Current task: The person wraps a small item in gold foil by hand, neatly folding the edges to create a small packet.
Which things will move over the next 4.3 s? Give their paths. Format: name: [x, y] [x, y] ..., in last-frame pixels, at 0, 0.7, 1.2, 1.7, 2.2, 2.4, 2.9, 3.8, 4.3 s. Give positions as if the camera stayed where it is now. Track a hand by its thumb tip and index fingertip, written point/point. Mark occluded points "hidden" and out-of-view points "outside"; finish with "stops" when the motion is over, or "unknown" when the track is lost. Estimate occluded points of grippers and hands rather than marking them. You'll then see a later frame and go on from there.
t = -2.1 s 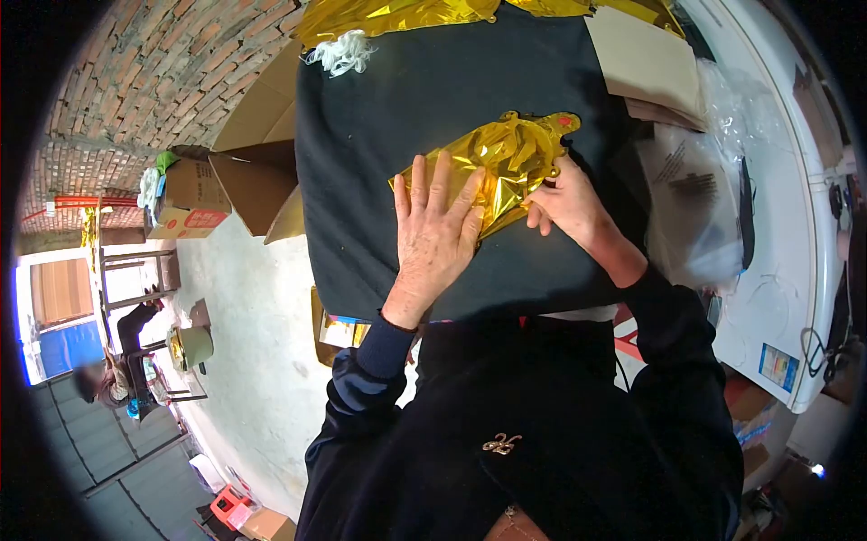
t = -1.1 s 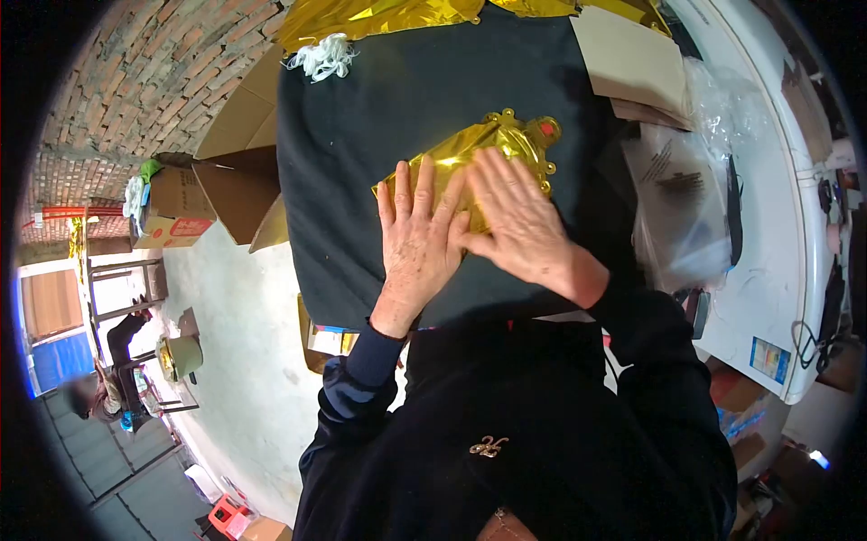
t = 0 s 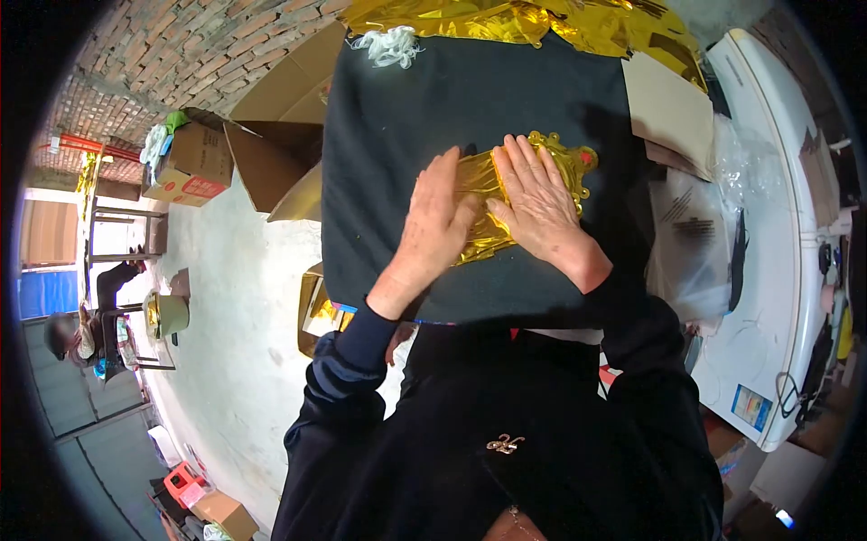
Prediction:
gold foil balloon with red dot: [490, 200] [494, 201] [498, 197] [501, 201] [566, 139] [544, 199] [508, 277] stops
left hand: [467, 201]/[453, 153] [501, 155]/[475, 157] [505, 158]/[485, 157] [511, 167]/[497, 161] [524, 132]/[497, 136] [499, 210]/[496, 191] [465, 297]/[481, 290] [463, 307]/[476, 296] [458, 311]/[473, 299]
right hand: [491, 199]/[501, 147] [486, 200]/[504, 149] [493, 194]/[511, 140] [532, 174]/[548, 123] [587, 171]/[588, 146] [581, 204]/[585, 183] [546, 303]/[546, 283] [581, 279]/[568, 244] [556, 256]/[536, 233]

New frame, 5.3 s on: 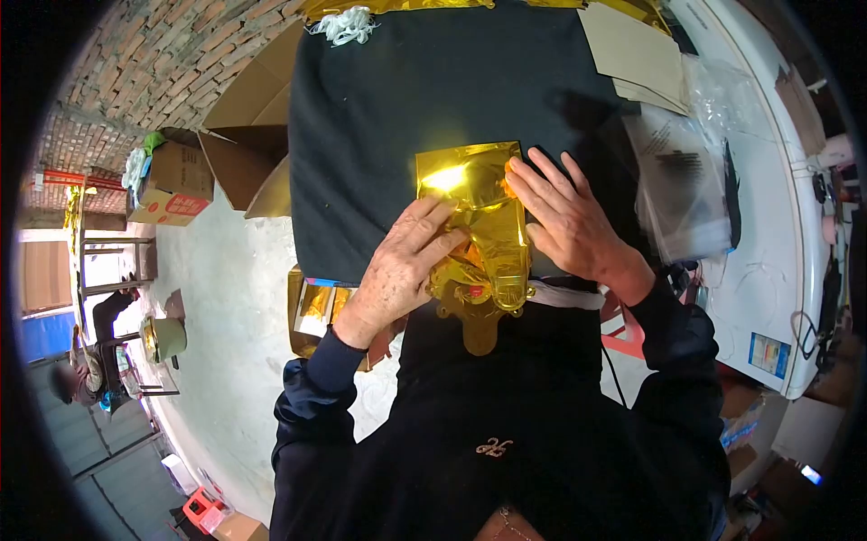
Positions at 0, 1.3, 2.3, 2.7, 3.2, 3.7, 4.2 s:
right hand: [534, 223]/[515, 176] [412, 154]/[392, 113] [470, 172]/[447, 123] [539, 276]/[512, 245] [513, 269]/[497, 253] stops

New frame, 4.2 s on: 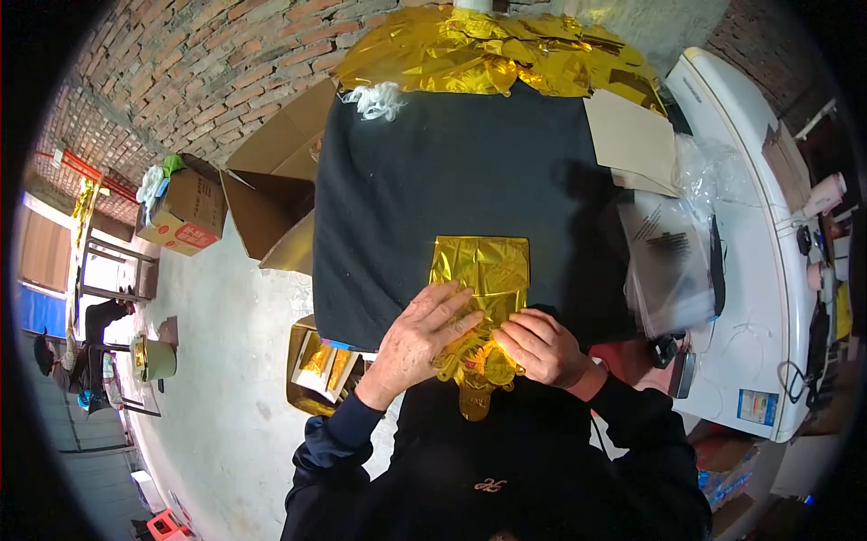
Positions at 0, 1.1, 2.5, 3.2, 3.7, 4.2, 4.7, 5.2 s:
gold foil balloon with red dot: [482, 308] [479, 310] [476, 276] stops
left hand: [454, 346]/[478, 314] [440, 353]/[463, 330] [446, 307]/[431, 308] [492, 348]/[494, 286] [498, 340]/[491, 280] [501, 340]/[492, 276] [502, 341]/[494, 278] [488, 321]/[489, 273]
right hand: [509, 350]/[498, 334] [513, 347]/[509, 334] [510, 294]/[521, 302] [511, 291]/[527, 303] [510, 291]/[525, 303] [514, 300]/[531, 298] [525, 306]/[536, 301] [477, 338]/[498, 271]

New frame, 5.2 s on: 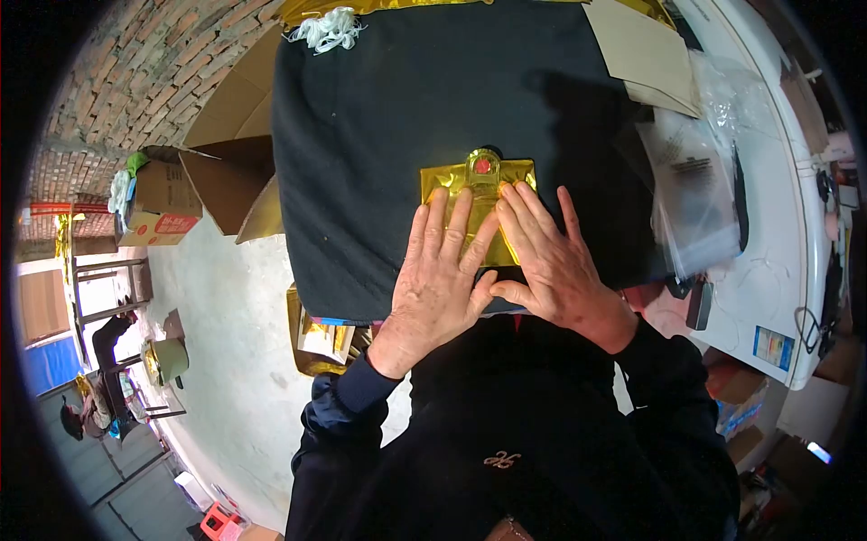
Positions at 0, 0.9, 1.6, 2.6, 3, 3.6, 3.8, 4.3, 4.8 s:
left hand: [500, 272]/[494, 213] [483, 239]/[468, 181] [496, 259]/[488, 199] [511, 282]/[502, 219] unknown
right hand: [488, 293]/[505, 208] [490, 290]/[504, 206] [490, 287]/[503, 207] [509, 199]/[496, 163] [495, 196]/[487, 173] [486, 191]/[488, 185] [484, 182]/[490, 179] [482, 196]/[482, 185] [492, 256]/[483, 208]

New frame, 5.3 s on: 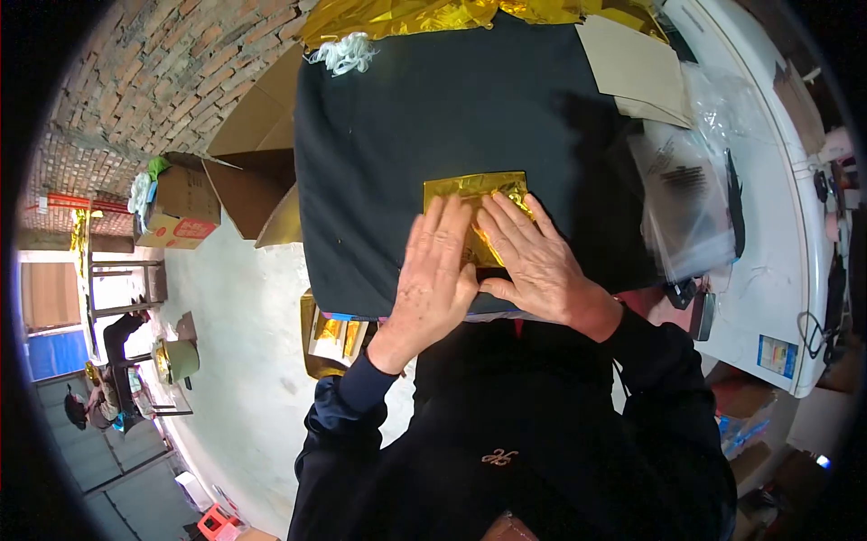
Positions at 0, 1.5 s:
left hand: [467, 263]/[467, 204] [454, 222]/[454, 211]
right hand: [479, 289]/[486, 210] [530, 249]/[535, 188]

